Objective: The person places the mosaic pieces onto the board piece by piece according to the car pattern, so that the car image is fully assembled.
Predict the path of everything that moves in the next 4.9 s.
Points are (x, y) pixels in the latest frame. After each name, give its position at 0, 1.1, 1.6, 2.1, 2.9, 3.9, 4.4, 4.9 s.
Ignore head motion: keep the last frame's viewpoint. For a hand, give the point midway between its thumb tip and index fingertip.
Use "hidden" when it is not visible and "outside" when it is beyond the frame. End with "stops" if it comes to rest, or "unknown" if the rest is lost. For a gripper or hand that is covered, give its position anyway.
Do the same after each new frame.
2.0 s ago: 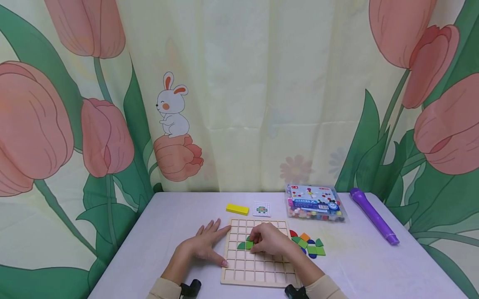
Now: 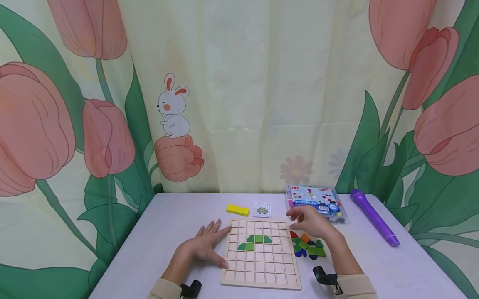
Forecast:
orange square mosaic piece: (305, 238) (304, 238) (303, 237) (302, 235) (292, 225) (269, 230) (262, 238) (260, 244)
right hand: (291, 224) (307, 238) (306, 239) (305, 236) (296, 226) (272, 232) (265, 241) (261, 248)

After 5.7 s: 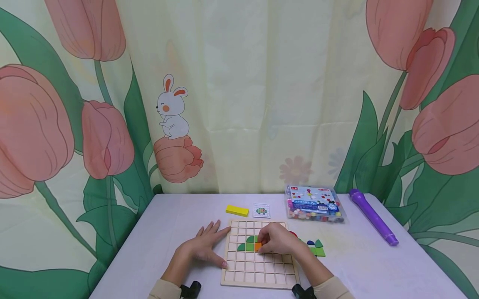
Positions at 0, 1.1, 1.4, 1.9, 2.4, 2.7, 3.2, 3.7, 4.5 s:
red quarter-circle mosaic piece: (294, 234) (294, 234) (294, 234) (294, 234) (294, 234) (292, 235) (292, 234) (293, 228) (282, 224)
right hand: (259, 250) (274, 231) (281, 228) (289, 229) (293, 232) (294, 236) (293, 236) (293, 231) (284, 223)

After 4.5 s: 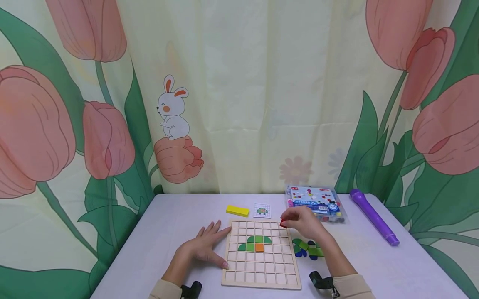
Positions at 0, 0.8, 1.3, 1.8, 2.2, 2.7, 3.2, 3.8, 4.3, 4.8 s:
red quarter-circle mosaic piece: (283, 224) (271, 240) (269, 246) stops
right hand: (284, 223) (271, 237) (268, 243) (267, 248) (267, 249) (268, 249) (274, 231) (287, 226) (295, 237) (298, 242)

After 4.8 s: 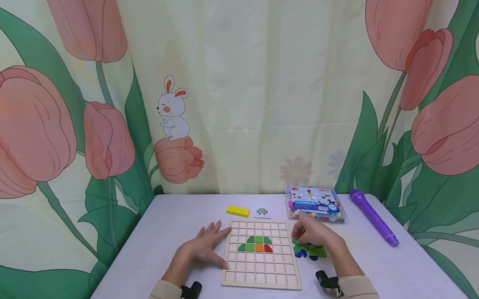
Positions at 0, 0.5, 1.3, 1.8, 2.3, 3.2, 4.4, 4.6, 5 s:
dark green quarter-circle mosaic piece: (295, 242) (295, 240) (293, 235) (286, 233) (280, 237) (276, 247) stops
right hand: (298, 242) (297, 242) (295, 236) (287, 234) (280, 238) (275, 245) (277, 244) (281, 235) (290, 233)

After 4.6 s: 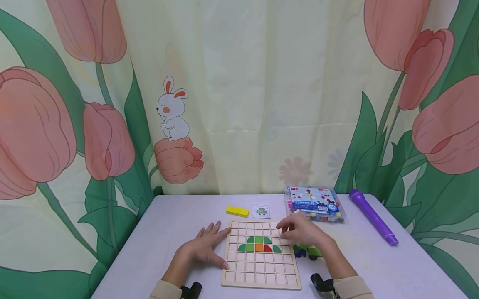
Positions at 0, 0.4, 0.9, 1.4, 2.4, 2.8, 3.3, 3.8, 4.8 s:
dark green quarter-circle mosaic piece: (296, 249) (296, 249) (296, 249) (296, 249) (296, 250) (295, 247) (290, 237) (283, 229) (257, 233)
right hand: (281, 235) (290, 233) (297, 245) (298, 250) (297, 250) (298, 249) (291, 239) (283, 226) (257, 233)

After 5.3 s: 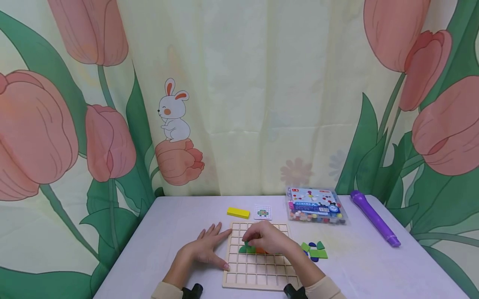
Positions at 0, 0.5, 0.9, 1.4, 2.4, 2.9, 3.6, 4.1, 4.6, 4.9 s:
dark green quarter-circle mosaic piece: (248, 245) (243, 256) stops
right hand: (248, 244) (241, 255) (241, 257) (241, 258) (240, 260) (245, 248) (269, 233) (284, 232) (299, 239) (305, 245)

